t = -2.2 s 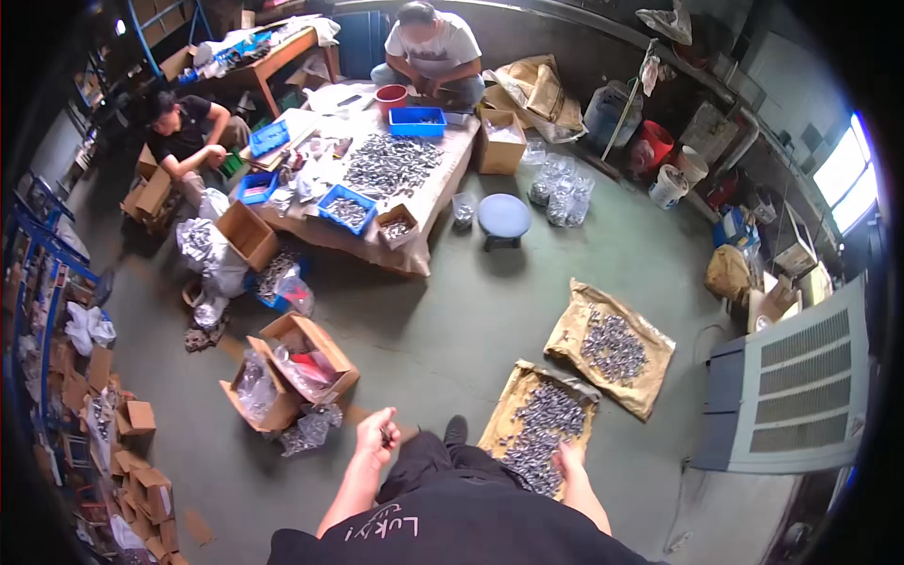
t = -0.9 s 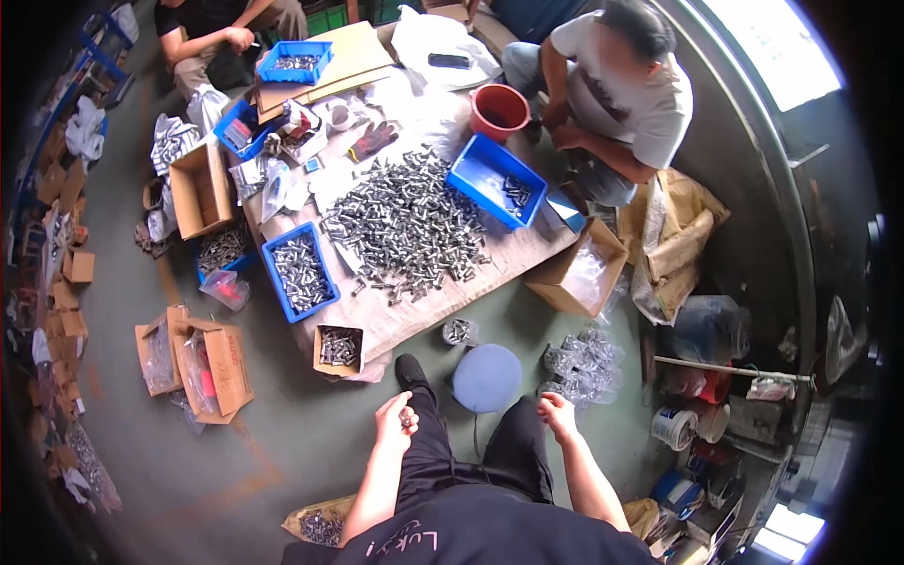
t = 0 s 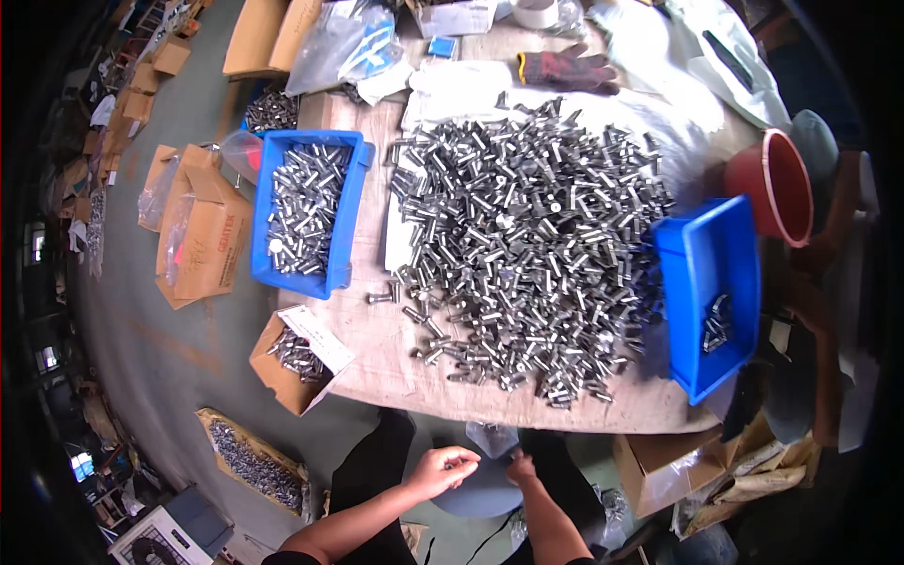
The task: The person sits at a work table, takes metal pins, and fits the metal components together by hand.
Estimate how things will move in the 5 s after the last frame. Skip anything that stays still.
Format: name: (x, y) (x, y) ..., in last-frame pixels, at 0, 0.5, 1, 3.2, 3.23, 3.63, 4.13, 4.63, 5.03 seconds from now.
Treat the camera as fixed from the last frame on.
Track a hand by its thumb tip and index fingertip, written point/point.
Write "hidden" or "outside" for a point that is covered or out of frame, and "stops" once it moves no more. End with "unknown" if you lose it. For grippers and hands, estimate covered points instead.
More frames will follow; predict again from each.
small clear plastic bag of pins: (492, 438) (488, 427) (485, 416) (473, 481) stops
left hand: (474, 465)/(478, 461) (478, 434)/(485, 429) (473, 434)/(486, 433) (423, 478)/(434, 480) (423, 479)/(433, 482) (436, 490)/(434, 485) (444, 500)/(439, 488) (447, 507)/(447, 490) (452, 491)/(451, 484)
right hand: (508, 468)/(514, 453) (724, 464)/(721, 459) (459, 445)/(463, 439) (467, 500)/(469, 490) (468, 501)/(470, 491) (453, 502)/(455, 489) (460, 496)/(462, 487) (470, 499)/(468, 486) (457, 502)/(461, 491)

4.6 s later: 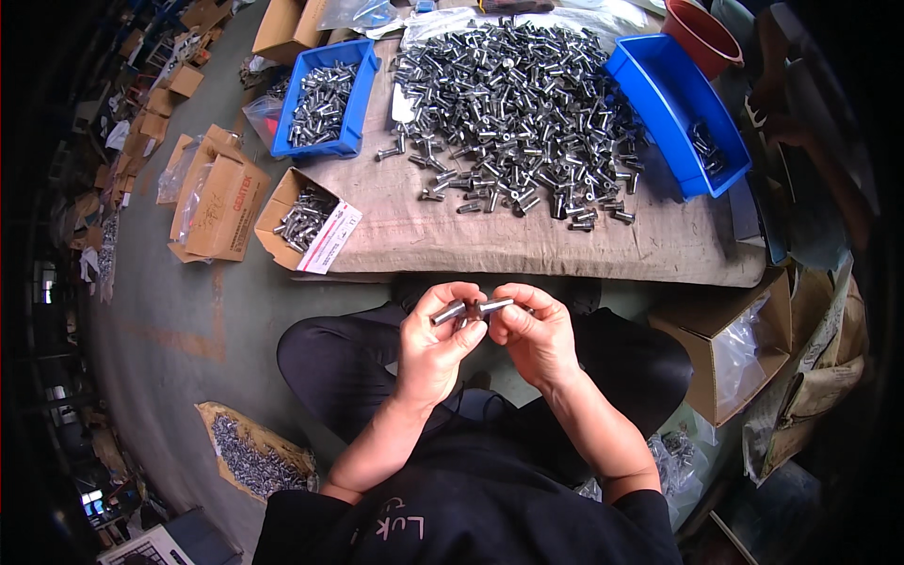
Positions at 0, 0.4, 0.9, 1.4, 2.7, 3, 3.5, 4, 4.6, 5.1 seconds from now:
flanged metal pin: (494, 305) (482, 312) (484, 306) (706, 180) hidden hidden hidden hidden hidden hidden
flanged metal pin: (449, 312) (459, 318) (468, 325) (476, 330) (501, 301) (495, 307) (496, 310) (515, 311) (507, 318) hidden
left hand: (477, 316)/(473, 290) (482, 320)/(479, 303) (476, 320)/(470, 288) (473, 332)/(487, 302) (488, 315)/(487, 290) (481, 318)/(481, 292) (478, 320)/(475, 289) (496, 333)/(506, 319) (305, 520)/(237, 444) unknown
right hand: (508, 309)/(501, 290) (490, 320)/(493, 307) (505, 311)/(499, 296) (713, 193)/(709, 194) (528, 291)/(507, 289) (516, 308)/(505, 294) (511, 319)/(506, 295) (525, 308)/(510, 293) (508, 313)/(509, 307) (534, 318)/(529, 311)

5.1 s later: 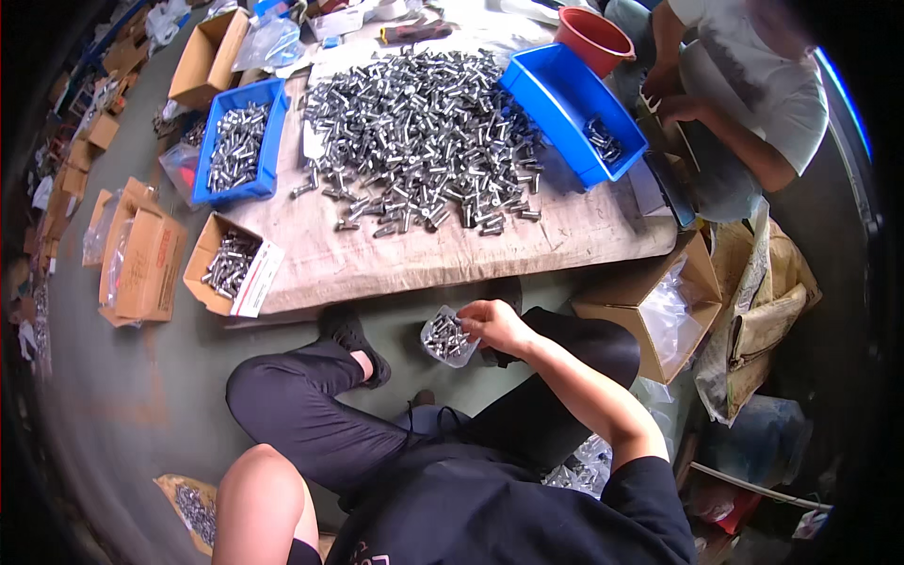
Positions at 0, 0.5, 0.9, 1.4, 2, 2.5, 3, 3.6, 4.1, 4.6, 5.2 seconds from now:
handful of metal pins: hidden hidden hidden hidden hidden (471, 193) (483, 171) (454, 202) (395, 271) (400, 318) (421, 310)
right hand: (465, 323)/(459, 319) (461, 215)/(466, 175) (463, 209)/(465, 184) (469, 216)/(463, 194) (472, 211)/(469, 197) (476, 202)/(468, 192) (480, 152)/(477, 150) (474, 170)/(466, 154) (459, 262)/(451, 255) (435, 287)/(427, 277) (506, 229)/(498, 218)

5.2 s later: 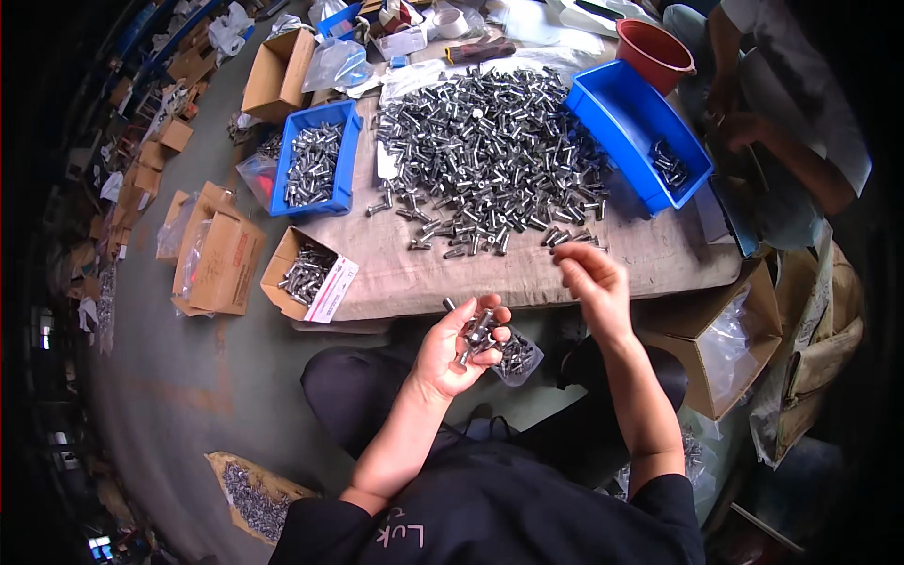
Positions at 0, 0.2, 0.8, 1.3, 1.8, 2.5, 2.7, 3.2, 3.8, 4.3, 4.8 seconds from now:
handful of metal pins: (477, 335) (479, 342) (477, 359) (466, 362) (466, 345) (447, 330) (442, 356) (396, 350) (447, 350) (400, 366) (406, 375)
left hand: (467, 299)/(492, 298) (474, 307)/(498, 306) (473, 318)/(498, 321) (464, 324)/(484, 315) (462, 305)/(482, 307) (448, 304)/(464, 305) (446, 323)/(467, 333) (386, 341)/(395, 336) (439, 336)/(453, 330) (386, 337)/(403, 327) (422, 365)/(429, 358)
right hand: (563, 262)/(557, 251) (512, 317)/(504, 299) (502, 334)/(491, 322) (508, 317)/(502, 310) (504, 312)/(499, 298) (524, 277)/(515, 275) (472, 331)/(471, 328) (454, 367)/(459, 363) (510, 394)/(510, 391) (467, 246)/(472, 238) (458, 359)/(448, 346)

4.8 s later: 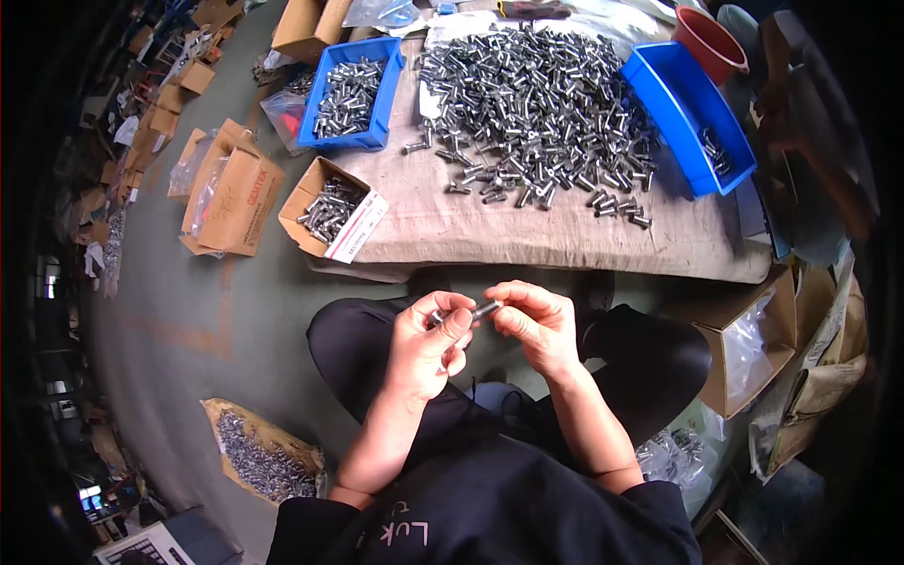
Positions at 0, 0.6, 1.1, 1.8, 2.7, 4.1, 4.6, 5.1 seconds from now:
handful of metal pins: (441, 321) (458, 337) (480, 351) (471, 365) (491, 355) (495, 367) (493, 361) (504, 355)
left hand: (462, 311)/(468, 304) (483, 327)/(486, 304) (473, 314)/(501, 330) (457, 315)/(489, 321) (482, 331)/(481, 323) (462, 321)/(469, 303) (446, 353)/(456, 343) (467, 357)/(481, 349)
right hand: (501, 309)/(490, 293) (515, 332)/(513, 307) (503, 336)/(510, 321) (492, 353)/(482, 333) (491, 360)/(485, 350) (475, 372)/(479, 358) (481, 361)/(491, 354) (481, 362)/(493, 354)

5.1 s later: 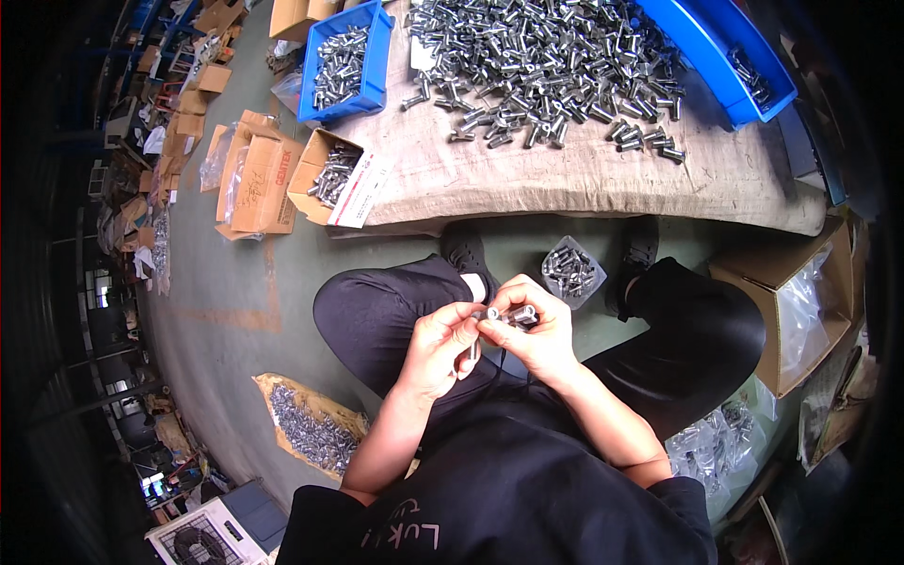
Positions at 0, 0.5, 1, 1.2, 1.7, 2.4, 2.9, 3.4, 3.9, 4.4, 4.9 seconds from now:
handful of metal pins: (511, 316) (509, 312) (497, 330) (498, 325) (517, 315) (539, 297) (541, 298) (535, 296) (535, 297) (516, 300) (497, 302)
left hand: (470, 319)/(487, 310) (461, 297)/(483, 316) (453, 289)/(477, 311) (458, 289)/(479, 307) (478, 312)/(492, 305) (468, 285)/(461, 254) (478, 294)/(469, 275) (487, 294)/(476, 281) (498, 274)/(491, 257) (479, 271)/(522, 251) (481, 277)/(499, 271)
right hand: (483, 325)/(496, 315) (497, 315)/(504, 308) (473, 338)/(469, 320) (475, 332)/(472, 317) (523, 302)/(506, 294) (528, 279)/(511, 274) (516, 298)/(518, 289) (518, 285)/(514, 280) (558, 249)/(510, 237) (495, 303)/(487, 282) (535, 302)/(541, 279)

